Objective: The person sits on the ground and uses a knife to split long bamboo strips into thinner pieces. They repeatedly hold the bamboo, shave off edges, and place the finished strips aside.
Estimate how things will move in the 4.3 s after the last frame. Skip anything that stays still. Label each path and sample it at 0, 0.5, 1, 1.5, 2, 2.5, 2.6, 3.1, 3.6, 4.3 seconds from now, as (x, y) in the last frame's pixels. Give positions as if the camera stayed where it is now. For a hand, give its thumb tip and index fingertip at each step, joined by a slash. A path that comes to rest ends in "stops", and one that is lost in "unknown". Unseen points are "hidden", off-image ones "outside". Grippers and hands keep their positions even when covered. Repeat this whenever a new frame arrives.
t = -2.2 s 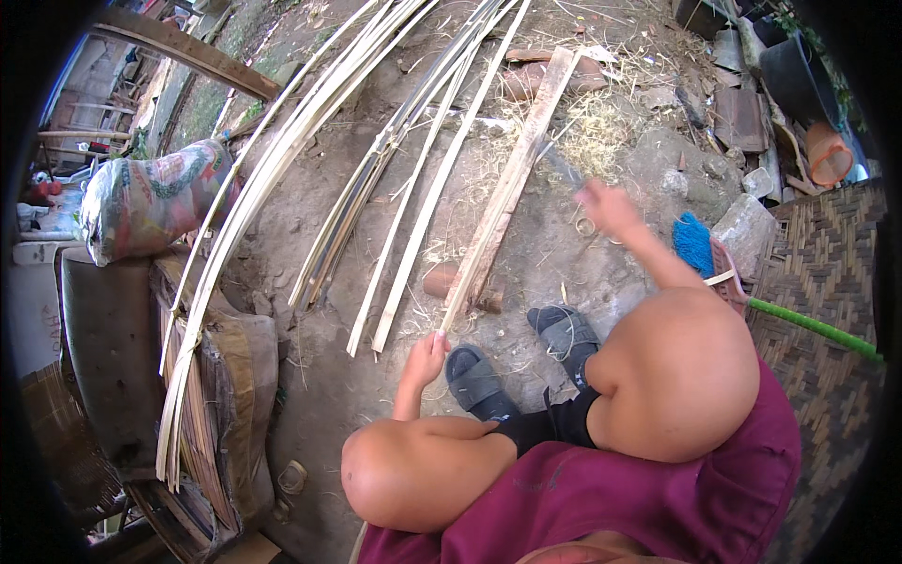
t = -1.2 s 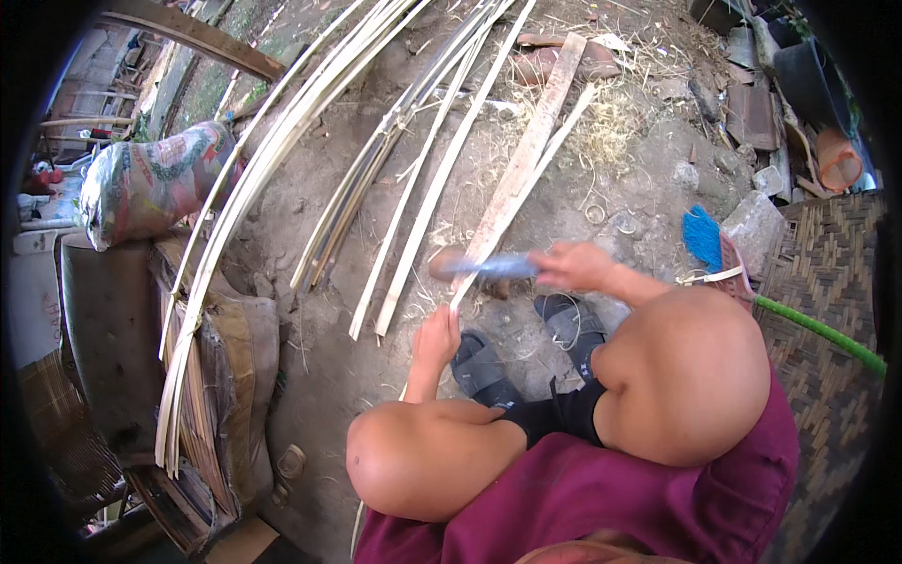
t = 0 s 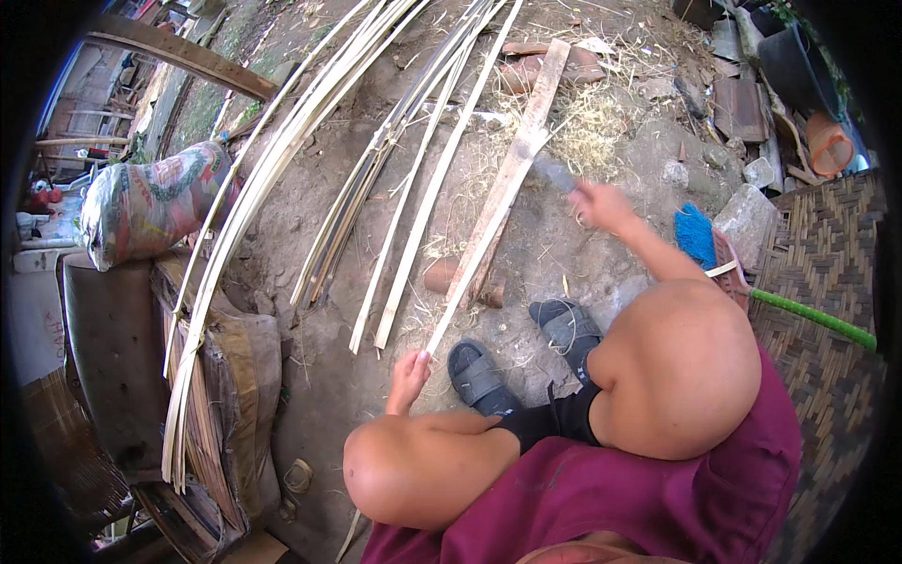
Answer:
knife with dark blade: (561, 179) (579, 157) (539, 205) (516, 258) (535, 220) (580, 148) (557, 164) (532, 206) (528, 207) (585, 196)
thin pale bamboo strip: (451, 307) (442, 322) (458, 311) (463, 304) (451, 319) (445, 323) (453, 326) (443, 324) (441, 326) (336, 318)
left hand: (426, 351)/(432, 362) (417, 374)/(421, 383) (452, 325)/(448, 336) (445, 338)/(450, 357) (430, 375)/(433, 386) (419, 387)/(423, 400) (431, 373)/(432, 381) (430, 343)/(426, 340) (429, 346)/(428, 347) (322, 335)/(317, 334)
right hand: (572, 206)/(572, 192) (587, 178)/(591, 166) (560, 231)/(563, 215) (537, 275)/(536, 254) (559, 230)/(557, 214) (582, 169)/(586, 160) (569, 183)/(572, 171) (548, 224)/(550, 207) (546, 226)/(548, 209) (585, 218)/(585, 205)

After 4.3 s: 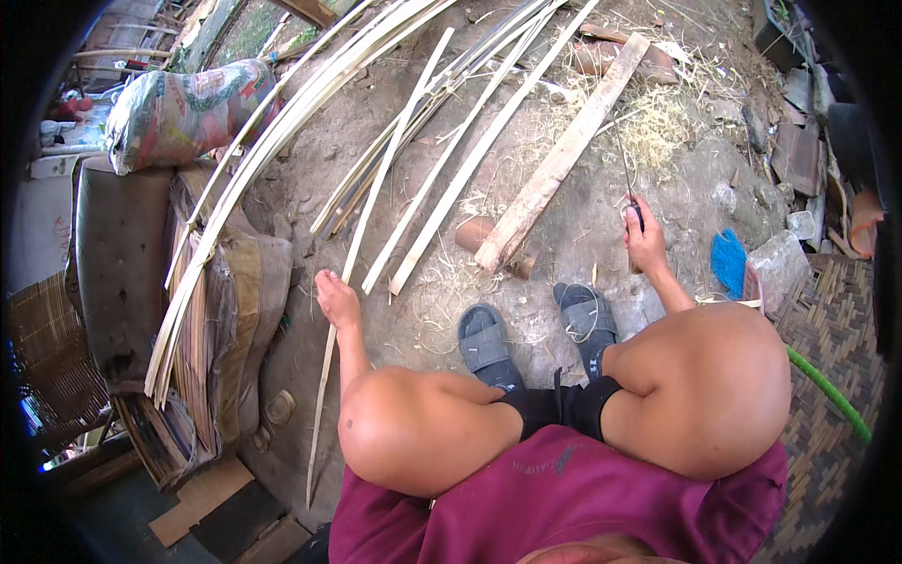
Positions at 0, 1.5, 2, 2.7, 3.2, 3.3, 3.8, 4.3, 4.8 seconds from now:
knife with dark blade: (630, 190) (565, 241) (578, 219) (500, 253) (523, 205) (520, 211) (505, 236) (464, 345) (567, 226)
thin pale bamboo strip: (479, 149) (582, 153) (582, 138) (571, 140) (569, 139) (572, 140) (571, 137) (575, 137) (586, 137)
left hand: (333, 273)/(328, 271) (524, 175)/(510, 176) (580, 138)/(575, 139) (579, 132)/(572, 131) (581, 132)/(573, 130) (584, 131)/(574, 132) (587, 137)/(584, 140) (590, 132)/(585, 139) (463, 288)/(451, 253)
right hand: (626, 212)/(627, 199) (575, 263)/(566, 265) (578, 232)/(577, 231) (546, 283)/(540, 283) (550, 289)/(549, 290) (547, 324)/(546, 325) (550, 282)/(548, 283) (541, 347)/(548, 349) (565, 245)/(567, 248)

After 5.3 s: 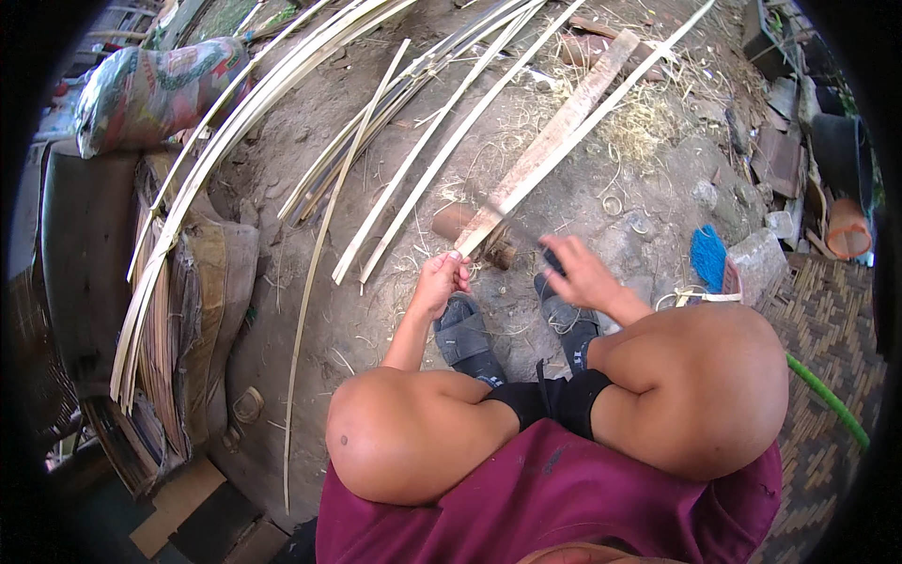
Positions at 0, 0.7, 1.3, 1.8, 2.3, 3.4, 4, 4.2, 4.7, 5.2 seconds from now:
knife with dark blade: (527, 235) (549, 197) (562, 191) (561, 192) (516, 243) (618, 145) (585, 191) (544, 202) (534, 221) (534, 220)
thin pale bamboo strip: (571, 144) (538, 149) (539, 156) (563, 132) (577, 132) (560, 130) (572, 137) (560, 138) (569, 136) (536, 167)
left hand: (457, 252)/(468, 261) (406, 286)/(418, 290) (404, 270)/(400, 273) (436, 235)/(425, 239) (441, 263)/(436, 285) (440, 283)/(431, 284) (452, 261)/(458, 277) (443, 262)/(449, 277) (439, 269)/(442, 285) (440, 273)/(428, 273)
right hand: (549, 273)/(547, 239) (566, 228)/(570, 206) (576, 222)/(581, 201) (571, 227)/(581, 208) (559, 241)/(564, 225) (621, 169)/(628, 161) (588, 207)/(593, 185) (555, 245)/(560, 219) (587, 205)/(592, 190) (558, 250)/(556, 225)

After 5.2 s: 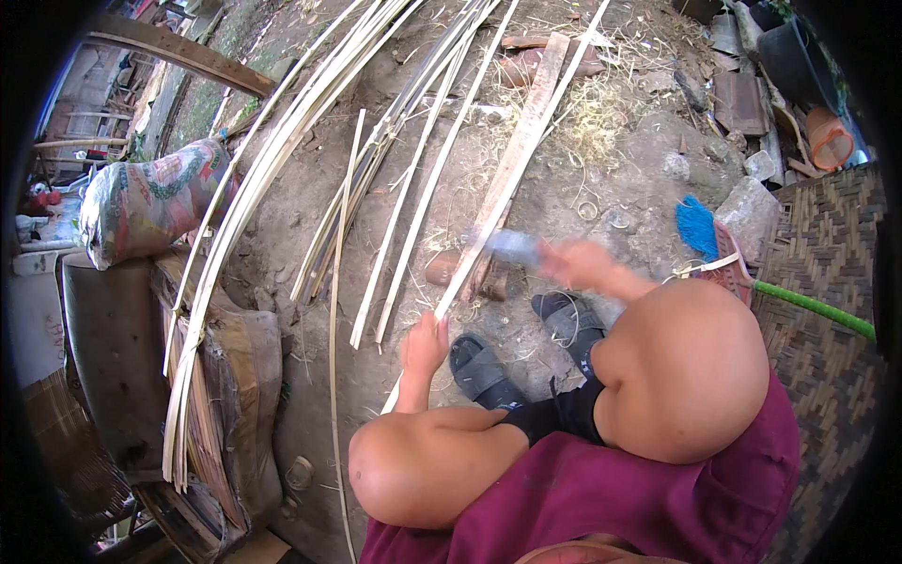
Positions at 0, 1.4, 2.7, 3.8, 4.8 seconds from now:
knife with dark blade: (519, 247) (523, 217) (511, 239) (570, 162) (594, 144)
thin pale bamboo strip: (505, 197) (487, 234) (473, 256) (478, 261) (462, 284)
left hand: (445, 318)/(435, 320) (441, 336)/(435, 341) (433, 336)/(437, 354) (454, 311)/(461, 331) (433, 334)/(435, 344)
right hand: (548, 269)/(541, 245) (535, 233)/(537, 213) (539, 254)/(532, 234) (580, 185)/(586, 178) (600, 168)/(607, 160)

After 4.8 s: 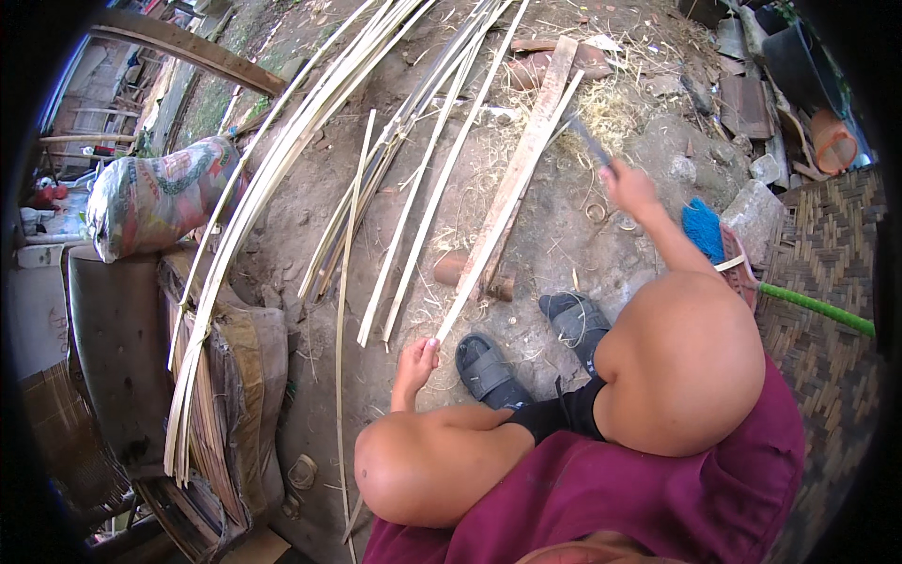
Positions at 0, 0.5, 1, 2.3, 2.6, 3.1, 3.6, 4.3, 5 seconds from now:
knife with dark blade: (595, 148) (595, 150) (538, 200) (508, 265) (554, 186) (558, 174) (500, 292) (577, 159) (502, 297)
thin pale bamboo strip: (467, 288) (465, 281) (470, 283) (460, 286) (453, 307) (455, 307) (454, 298) (447, 317) (456, 309)
left hand: (437, 337)/(439, 347) (451, 321)/(447, 333) (447, 325)/(455, 343) (445, 323)/(451, 330) (435, 340)/(440, 348) (435, 345)/(438, 351) (443, 314)/(452, 339) (431, 349)/(437, 372) (450, 328)/(455, 340)
right hand: (601, 171)/(608, 164) (603, 173)/(608, 161) (554, 223)/(556, 205) (541, 266)/(534, 247) (564, 197)/(564, 181) (573, 197)/(576, 182) (532, 308)/(526, 288) (589, 183)/(594, 173) (541, 288)/(536, 271)

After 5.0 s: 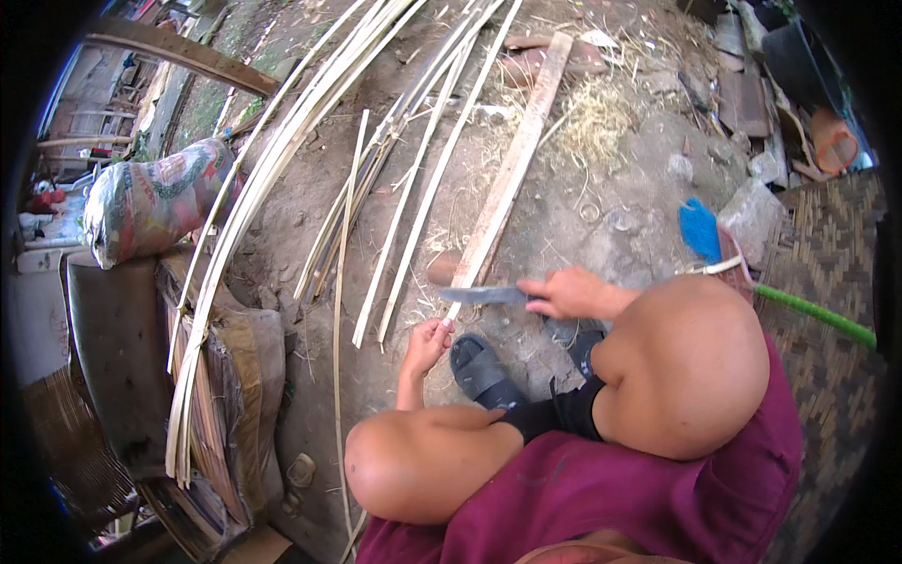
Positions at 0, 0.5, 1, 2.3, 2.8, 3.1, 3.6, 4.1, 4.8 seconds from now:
knife with dark blade: (502, 295) (547, 191) (564, 175) (530, 247) (494, 230) (484, 225) (482, 278) (484, 296) (546, 225)
thin pale bamboo strip: (455, 306) (448, 296) (336, 317) (331, 323) stops
bamboo strip with one dark side: (438, 175) (438, 175) (438, 175) (515, 150) (513, 149) (512, 148) (516, 144) (519, 143) (536, 137)
left hand: (449, 324)/(454, 336) (434, 326)/(438, 340) (339, 306)/(347, 314) (458, 231)/(445, 236) (529, 142)/(523, 144) (525, 144)/(520, 146) (531, 148)/(529, 143) (530, 151)/(527, 145) (450, 252)/(428, 258)
right hand: (541, 286)/(536, 269) (565, 212)/(568, 200) (580, 199)/(585, 184) (542, 263)/(532, 265) (545, 280)/(542, 279) (530, 274)/(527, 274) (536, 297)/(536, 303) (543, 302)/(549, 314) (574, 252)/(570, 224)

